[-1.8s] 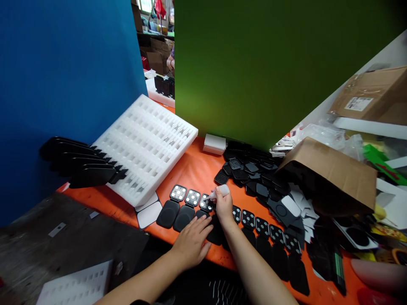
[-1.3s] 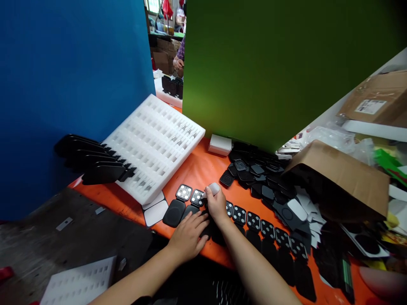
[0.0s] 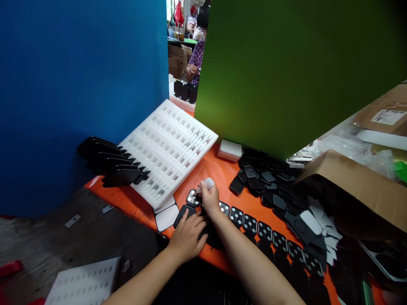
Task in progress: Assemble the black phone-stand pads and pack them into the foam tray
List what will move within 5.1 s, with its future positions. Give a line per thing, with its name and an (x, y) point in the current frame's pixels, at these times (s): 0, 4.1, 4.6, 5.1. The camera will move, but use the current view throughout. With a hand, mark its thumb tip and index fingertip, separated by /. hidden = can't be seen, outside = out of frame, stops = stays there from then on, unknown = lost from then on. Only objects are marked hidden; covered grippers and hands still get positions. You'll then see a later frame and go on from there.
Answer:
small white glue bottle: (207, 185) (356, 268) (350, 270) (392, 290)
right hand: (203, 183)/(202, 186) (353, 264)/(346, 257) (350, 266)/(338, 260) (383, 289)/(367, 276)

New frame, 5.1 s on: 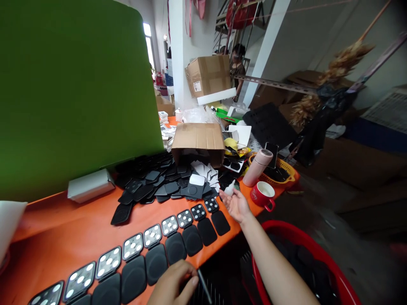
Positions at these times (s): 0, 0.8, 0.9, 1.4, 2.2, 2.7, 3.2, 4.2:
small white glue bottle: (230, 190) (239, 200) (230, 197) (223, 194) (221, 194) (223, 197) stops
white slotted foam tray: (9, 225) (9, 225) (9, 225) (9, 225) (9, 225) (9, 225) (9, 225) outside
left hand: (198, 275)/(199, 283) (227, 256)/(225, 226) (226, 256)/(224, 226) unknown
right hand: (231, 190)/(225, 191) (235, 202)/(237, 201) (227, 200)/(228, 199) (222, 196)/(224, 197) (219, 198)/(222, 199) (218, 200)/(221, 200) (224, 210)/(231, 205) outside

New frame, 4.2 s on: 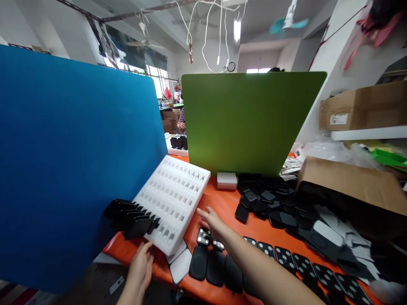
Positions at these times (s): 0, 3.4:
right hand: (199, 209)/(204, 206) (190, 216)/(195, 196)

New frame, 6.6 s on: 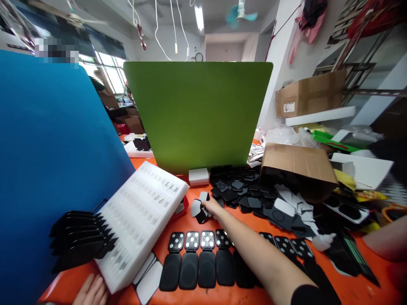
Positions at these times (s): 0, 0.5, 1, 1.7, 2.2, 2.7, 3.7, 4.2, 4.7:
black square pad: hidden hidden (221, 201) (264, 278) (325, 250) (305, 245) stops
right hand: (201, 204)/(201, 201) (213, 201)/(213, 200) (223, 201)/(223, 201) (270, 283)/(276, 292) (331, 253)/(336, 264) (309, 245)/(314, 254) (312, 244)/(316, 254) (311, 243)/(313, 253) (308, 243)/(311, 252)

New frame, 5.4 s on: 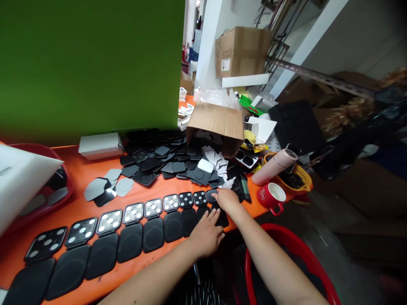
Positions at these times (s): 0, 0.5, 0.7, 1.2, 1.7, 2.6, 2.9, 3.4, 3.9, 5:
black square pad: hidden hidden hidden hidden (213, 218) (201, 199) stops
left hand: (224, 236)/(223, 234) (224, 235)/(223, 234) (223, 234)/(222, 233) (223, 234)/(222, 233) (214, 216)/(220, 219) (213, 243)/(210, 217) unknown
right hand: (212, 193)/(215, 195) (216, 207)/(208, 196) (215, 206)/(207, 198) (222, 209)/(215, 200) (229, 203)/(221, 209) (205, 195)/(206, 200) (204, 195)/(205, 200) (203, 195)/(205, 199) (204, 206)/(197, 201) (184, 231)/(181, 214)

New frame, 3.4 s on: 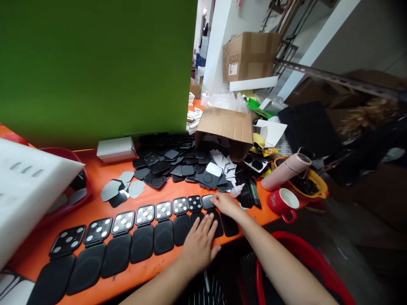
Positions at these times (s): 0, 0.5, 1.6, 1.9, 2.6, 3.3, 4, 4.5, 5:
black square pad: hidden hidden hidden hidden hidden (121, 202) (197, 204) stops
right hand: (212, 199)/(214, 203) (213, 210)/(206, 205) (193, 235)/(190, 217) (194, 235)/(190, 218) (195, 235)/(194, 219) (188, 234)/(183, 223) (202, 202)/(205, 208) (198, 201)/(202, 207) (198, 201)/(202, 208)

